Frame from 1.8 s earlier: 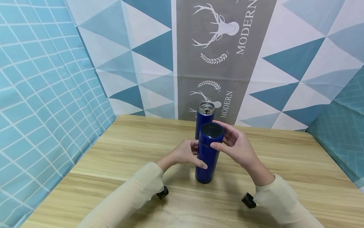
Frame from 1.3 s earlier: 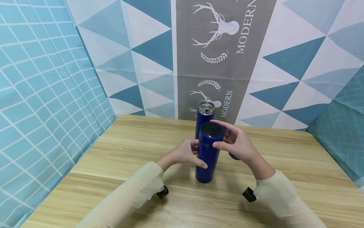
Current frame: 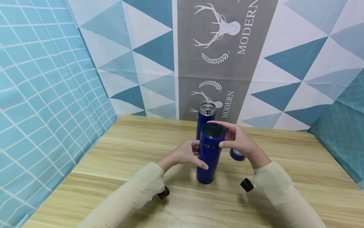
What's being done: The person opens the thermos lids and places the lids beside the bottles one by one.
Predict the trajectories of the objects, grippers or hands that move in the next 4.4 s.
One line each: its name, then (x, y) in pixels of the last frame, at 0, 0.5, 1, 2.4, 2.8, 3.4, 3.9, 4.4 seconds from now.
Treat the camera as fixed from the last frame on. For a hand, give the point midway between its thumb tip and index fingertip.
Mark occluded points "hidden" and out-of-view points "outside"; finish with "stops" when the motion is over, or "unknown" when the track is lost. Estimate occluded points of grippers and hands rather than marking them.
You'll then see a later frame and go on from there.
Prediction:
blue thermos bottle: (208, 164) (207, 164) (208, 164) (207, 164) (208, 162) (203, 157) (192, 151) (183, 145)
blue thermos lid with black top: (213, 134) (213, 134) (213, 134) (213, 134) (217, 130) (229, 123) (234, 129) (233, 140)
left hand: (205, 158) (205, 158) (206, 157) (207, 153) (208, 153) (201, 150) (190, 145) (179, 139)
right hand: (211, 133) (212, 133) (213, 137) (212, 137) (214, 133) (228, 125) (232, 129) (232, 140)

